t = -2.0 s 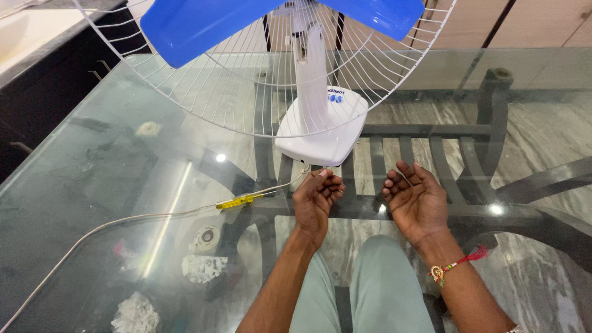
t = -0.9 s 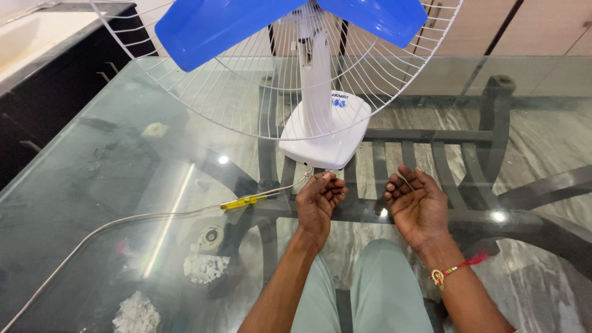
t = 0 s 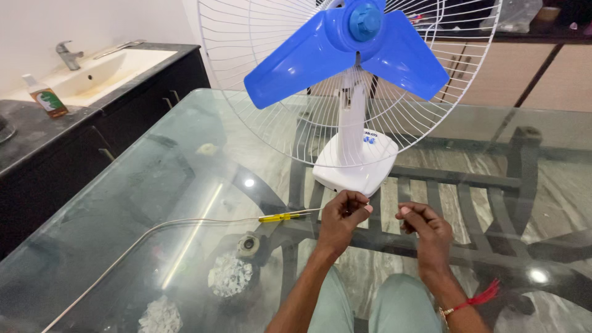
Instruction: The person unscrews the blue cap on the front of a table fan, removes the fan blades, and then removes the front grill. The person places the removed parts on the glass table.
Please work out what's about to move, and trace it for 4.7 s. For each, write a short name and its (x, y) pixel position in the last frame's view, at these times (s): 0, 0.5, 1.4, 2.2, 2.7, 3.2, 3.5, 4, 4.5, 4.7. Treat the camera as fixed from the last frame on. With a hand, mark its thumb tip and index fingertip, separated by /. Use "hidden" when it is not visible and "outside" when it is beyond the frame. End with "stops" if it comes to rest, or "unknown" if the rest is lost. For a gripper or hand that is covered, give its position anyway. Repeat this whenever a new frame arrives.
yellow screwdriver: (282, 216) (281, 215) (341, 217) (444, 215) (478, 215) (487, 221) (492, 225) stops
left hand: (371, 207)/(367, 201) (277, 216)/(278, 198) (336, 223)/(337, 222) (358, 240)/(351, 223) (351, 214)/(344, 194) (354, 213)/(346, 192) (355, 198)/(331, 172) (371, 198)/(334, 181) (351, 207)/(326, 177) (344, 211)/(330, 176)
right hand: (406, 209)/(400, 207) (356, 241)/(356, 233) (368, 238)/(390, 197) (436, 217)/(447, 205) (478, 226)/(483, 213) (462, 210)/(475, 194) (388, 174)/(398, 160) (377, 154)/(376, 141) (389, 168)/(406, 164) (396, 182)/(418, 179)

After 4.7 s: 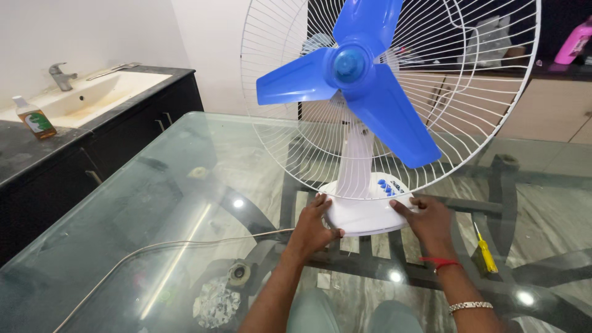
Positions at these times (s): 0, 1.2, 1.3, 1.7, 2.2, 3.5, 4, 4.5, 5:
yellow screwdriver: (485, 249) (485, 249) (485, 249) (485, 249) (485, 249) (485, 249) (481, 248) (524, 223) (575, 174)
left hand: (343, 235)/(329, 200) (287, 180)/(282, 166) (295, 189)/(284, 175) (317, 210)/(300, 204) (307, 201)/(292, 193) (256, 168)/(253, 167) (302, 166)/(300, 168) (316, 169)/(317, 161) (309, 162)/(308, 154)
right hand: (393, 206)/(414, 203) (482, 184)/(464, 156) (474, 164)/(467, 153) (461, 145)/(444, 148) (459, 156)/(443, 156) (486, 229)/(497, 227) (475, 266)/(495, 256) (522, 217)/(536, 211) (534, 176)/(544, 160)

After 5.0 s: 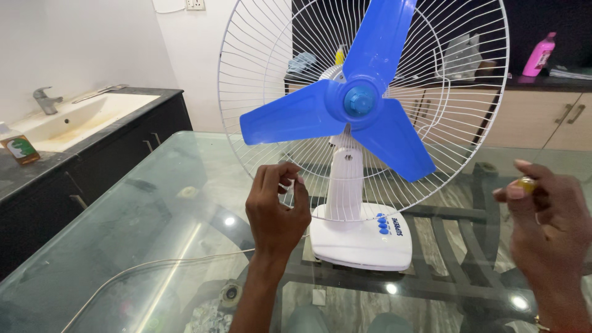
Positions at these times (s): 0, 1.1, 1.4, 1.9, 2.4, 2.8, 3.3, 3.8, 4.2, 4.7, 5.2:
yellow screwdriver: (524, 187) (453, 251) (451, 250) (430, 243) stops
blue fan cap: (359, 101) (359, 101) (359, 101) (359, 101) (359, 101) (359, 101) (359, 101) (348, 109) stops
blue three-blade fan rotor: (356, 104) (356, 104) (356, 104) (356, 104) (356, 104) (356, 104) (356, 104) (348, 112) stops
left hand: (298, 178)/(296, 171) (252, 177)/(229, 154) (253, 176)/(233, 157) (309, 234)/(301, 215) (326, 257)/(314, 225) (303, 231)/(303, 217) (226, 158)/(215, 147) (280, 163)/(250, 126) (273, 161)/(249, 131) (274, 169)/(257, 136) (268, 171)/(255, 138)
right hand: (507, 185)/(516, 171) (457, 260)/(447, 247) (450, 257)/(443, 244) (393, 245)/(405, 211) (390, 250)/(398, 227) (406, 246)/(416, 226) (391, 159)/(405, 138) (345, 130)/(364, 102) (344, 130)/(354, 100) (343, 123)/(372, 123) (352, 130)/(350, 102)

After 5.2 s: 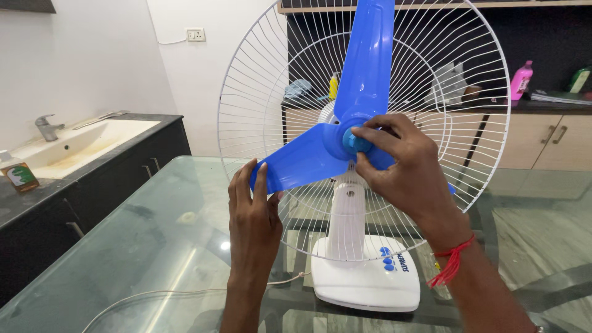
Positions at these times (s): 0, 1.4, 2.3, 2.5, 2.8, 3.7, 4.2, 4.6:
left hand: (275, 196)/(263, 164) (273, 195)/(262, 164) (279, 193)/(260, 163) (309, 192)/(285, 158) (353, 174)/(315, 127) (355, 157)/(313, 117) (355, 158)/(317, 111) (358, 163)/(326, 129)
right hand: (358, 156)/(356, 130) (355, 160)/(360, 124) (357, 162)/(361, 121) (359, 160)/(356, 127) (356, 159)/(359, 130) (376, 176)/(355, 134) (381, 170)/(363, 129) (383, 181)/(352, 132)

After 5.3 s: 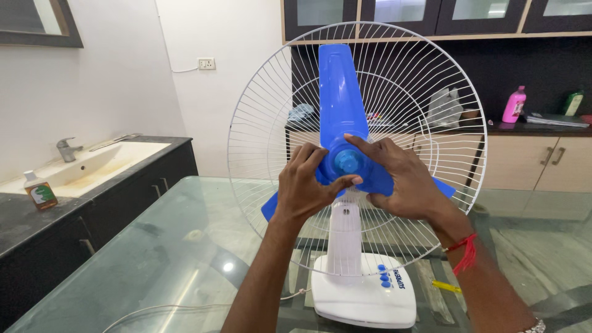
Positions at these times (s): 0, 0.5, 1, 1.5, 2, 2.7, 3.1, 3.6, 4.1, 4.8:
left hand: (361, 185)/(327, 161) (358, 176)/(328, 155) (354, 175)/(327, 153) (352, 176)/(324, 154) (357, 181)/(326, 158) (353, 180)/(325, 155) (349, 174)/(325, 152) (356, 184)/(326, 154) (347, 172)/(328, 151) (345, 168)/(329, 151)
right hand: (374, 200)/(351, 136) (367, 193)/(350, 152) (365, 193)/(360, 144) (365, 193)/(353, 156) (365, 201)/(348, 152) (363, 197)/(353, 147) (365, 197)/(354, 158) (366, 198)/(349, 148) (364, 195)/(358, 158) (364, 192)/(359, 160)

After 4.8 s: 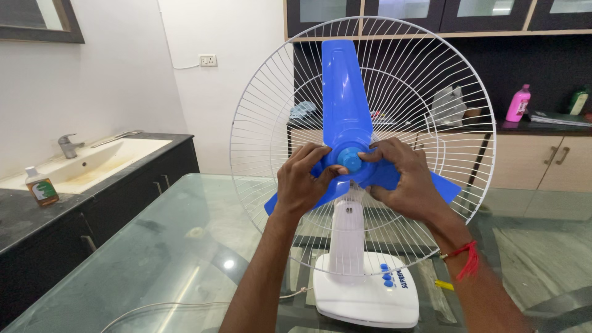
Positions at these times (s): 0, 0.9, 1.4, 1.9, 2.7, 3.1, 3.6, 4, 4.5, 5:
left hand: (347, 168)/(331, 150) (351, 169)/(331, 152) (353, 175)/(330, 150) (359, 184)/(329, 155) (359, 177)/(328, 153) (345, 165)/(331, 150) (352, 171)/(329, 153) (360, 184)/(329, 155) (334, 147)/(330, 150) (354, 176)/(329, 152)
right hand: (366, 192)/(361, 160) (366, 192)/(365, 156) (367, 192)/(357, 155) (366, 200)/(354, 148) (367, 200)/(350, 154) (364, 192)/(366, 160) (366, 191)/(358, 157) (365, 195)/(360, 147) (366, 192)/(367, 170) (365, 196)/(354, 154)

